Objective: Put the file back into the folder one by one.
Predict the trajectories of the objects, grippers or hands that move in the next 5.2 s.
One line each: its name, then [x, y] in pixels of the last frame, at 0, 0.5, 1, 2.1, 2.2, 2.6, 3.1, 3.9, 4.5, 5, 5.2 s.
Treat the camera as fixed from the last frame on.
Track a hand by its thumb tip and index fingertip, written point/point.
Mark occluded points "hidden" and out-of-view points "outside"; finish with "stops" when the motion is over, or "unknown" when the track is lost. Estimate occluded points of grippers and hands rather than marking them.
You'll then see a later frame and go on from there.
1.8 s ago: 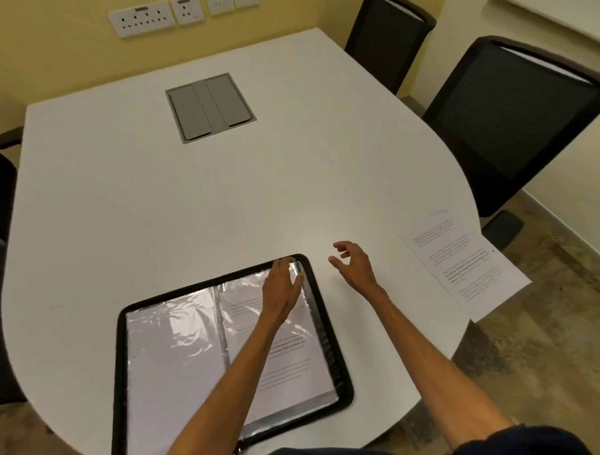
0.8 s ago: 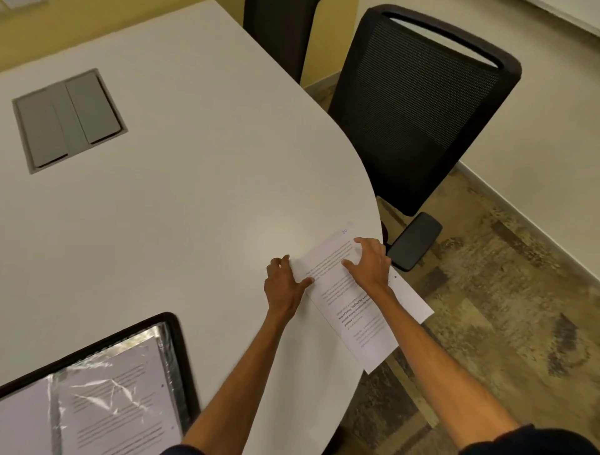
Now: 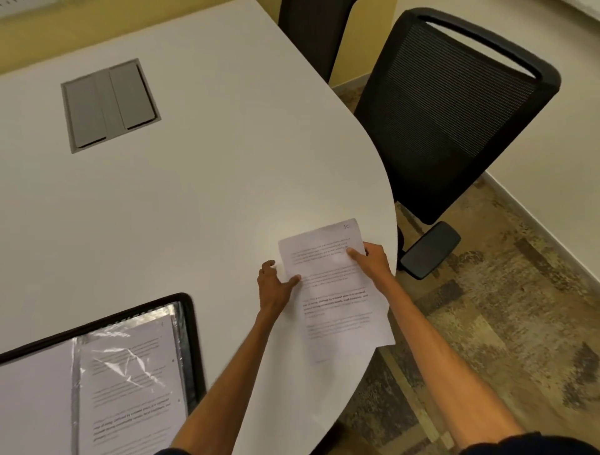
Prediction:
printed white paper sheet: [335, 291] [265, 273] [161, 304] [237, 322] [236, 324] [223, 329] stops
left hand: [300, 278]/[274, 264] [231, 274]/[234, 272] [119, 307]/[125, 303] [177, 368]/[153, 345] [177, 367]/[152, 344] [157, 366]/[157, 359] [104, 374]/[97, 364] outside [18, 445]/[19, 424] [111, 351]/[119, 341] [153, 335]/[153, 325]
right hand: [348, 248]/[348, 254] [286, 242]/[289, 239] [185, 287]/[196, 280] [250, 305]/[262, 295] [248, 307]/[265, 288] [184, 326]/[193, 308] [119, 352]/[130, 365] [9, 448]/[23, 413] [69, 403]/[60, 393] [174, 327]/[174, 315] [207, 316]/[218, 300]

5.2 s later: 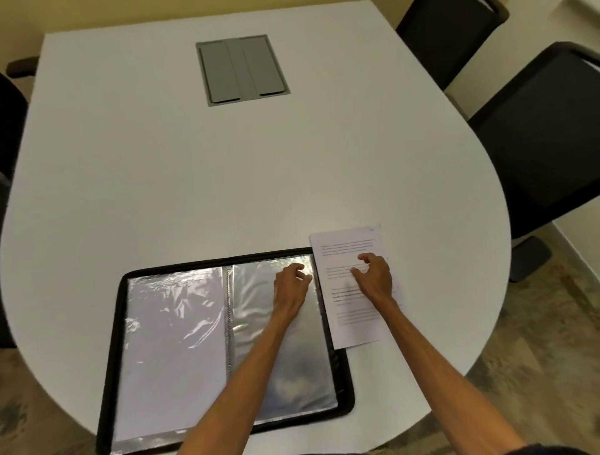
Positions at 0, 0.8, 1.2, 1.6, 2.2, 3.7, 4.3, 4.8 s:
printed white paper sheet: [357, 285] [347, 271] [330, 219] [334, 185] [287, 177] [257, 240] [267, 247] [270, 260]
left hand: [310, 276]/[303, 268] [316, 267]/[316, 266] [266, 265]/[266, 255] [267, 278]/[266, 280] [271, 274]/[272, 263] [235, 259]/[224, 246] [235, 250]/[224, 243] [234, 260]/[229, 253]
right hand: [352, 271]/[360, 259] [370, 265]/[375, 264] [354, 226]/[360, 221] [348, 211]/[354, 208] [306, 201]/[311, 198] [284, 232]/[286, 226] [292, 242]/[293, 236] [294, 230]/[295, 230]

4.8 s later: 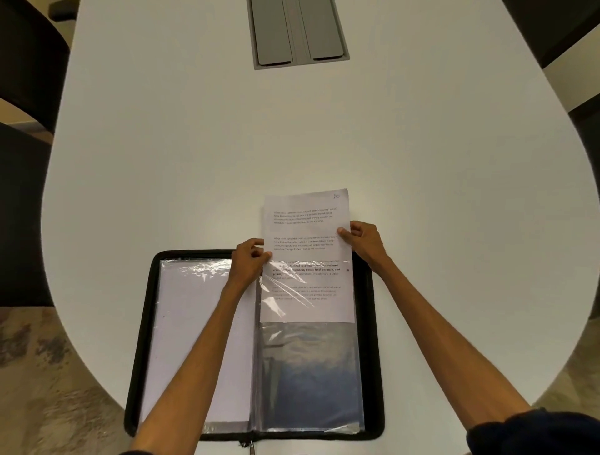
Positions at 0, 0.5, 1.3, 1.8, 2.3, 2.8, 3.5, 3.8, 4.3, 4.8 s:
printed white paper sheet: [307, 258] [306, 281] [304, 309] [305, 336] [310, 338] [312, 355] stops
left hand: [268, 254]/[263, 245] [268, 249]/[260, 238] [273, 246]/[274, 242] [273, 266]/[273, 260] [269, 295]/[264, 274] [257, 339]/[250, 316] [219, 369]/[211, 346] [182, 364]/[171, 342] [161, 358]/[134, 347] [140, 354]/[137, 346]
right hand: [338, 230]/[338, 229] [342, 252]/[341, 252] [340, 251]/[333, 238] [333, 267]/[331, 268] [323, 293]/[336, 267] [303, 334]/[318, 304] [270, 372]/[288, 338] [226, 370]/[249, 336] [208, 374]/[229, 340] [208, 375]/[229, 341]

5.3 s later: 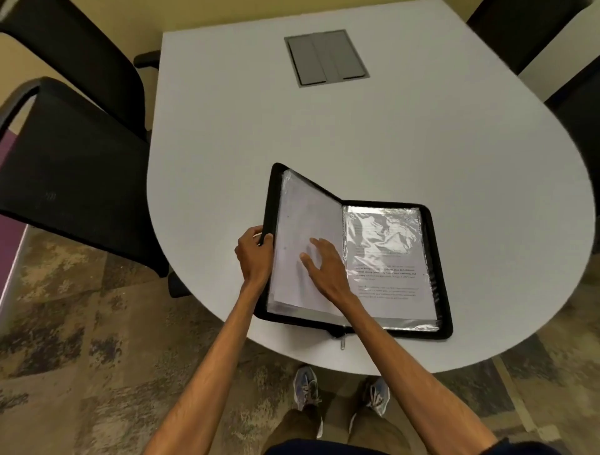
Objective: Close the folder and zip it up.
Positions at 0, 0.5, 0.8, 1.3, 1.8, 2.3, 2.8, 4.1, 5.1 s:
black zip folder with blue stripe: [345, 263] [387, 260] [410, 256] [406, 250] [397, 256] [400, 255] [400, 255] [397, 255] [393, 252]
left hand: [269, 234]/[264, 227] [374, 221]/[370, 206] [421, 234]/[410, 215] [410, 265]/[398, 243] [391, 273]/[384, 253] [392, 280]/[382, 256] [348, 314]/[353, 306] [349, 336]/[348, 332] [398, 277]/[384, 255]
right hand: [304, 253]/[313, 239] [376, 211]/[366, 206] [417, 214]/[400, 223] [440, 227]/[439, 240] [434, 244]/[433, 239] [423, 265]/[424, 260] [377, 324]/[381, 335] [384, 335]/[389, 341] [396, 330]/[400, 336]

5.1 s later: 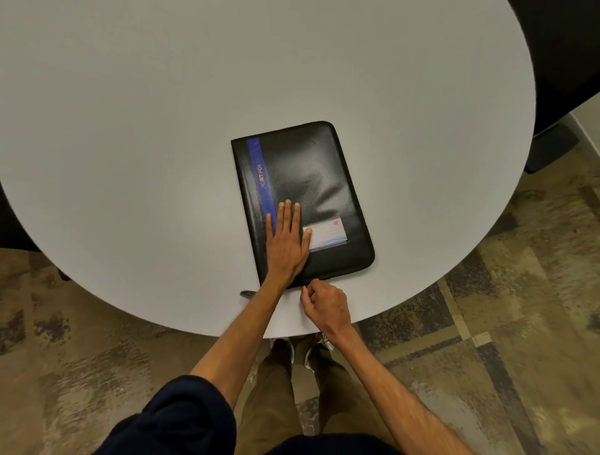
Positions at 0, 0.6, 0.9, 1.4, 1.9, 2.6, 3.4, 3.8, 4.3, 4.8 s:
left hand: [307, 230]/[292, 206] [307, 230]/[293, 206] [307, 229]/[295, 206] [308, 229]/[301, 207] [306, 226]/[298, 202] [299, 173]/[281, 153] [299, 174]/[281, 155] [289, 139]/[264, 123] [290, 149]/[281, 138] [291, 149]/[279, 134]
right hand: [304, 288]/[309, 293] [359, 275]/[364, 283] [374, 268]/[376, 273] [371, 227]/[372, 229] [355, 180]/[354, 181] [352, 175]/[351, 172] [330, 117]/[328, 117] [327, 110]/[328, 121] [323, 114]/[322, 100] [313, 107]/[309, 91]

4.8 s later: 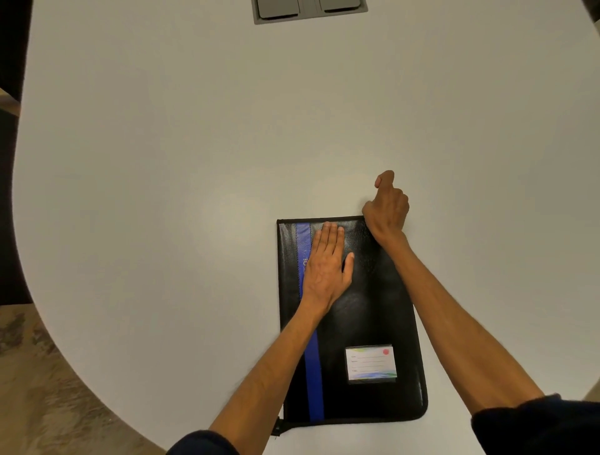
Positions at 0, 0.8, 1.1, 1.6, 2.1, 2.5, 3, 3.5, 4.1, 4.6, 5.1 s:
left hand: [350, 253]/[337, 228] [351, 254]/[335, 227] [351, 255]/[334, 228] [353, 256]/[336, 227] [356, 258]/[331, 222] [361, 250]/[329, 215] [352, 244]/[322, 218] [346, 254]/[321, 224] [351, 270]/[326, 232] [355, 277]/[337, 241] [352, 279]/[340, 236]
right hand: [384, 206]/[383, 187] [370, 208]/[389, 207] [381, 212]/[385, 218] [377, 209]/[383, 207] [396, 209]/[396, 218] [385, 207]/[387, 215] [352, 203]/[353, 215] [355, 206]/[359, 219] [356, 209]/[359, 219] [315, 208]/[314, 215] [285, 214]/[290, 226]

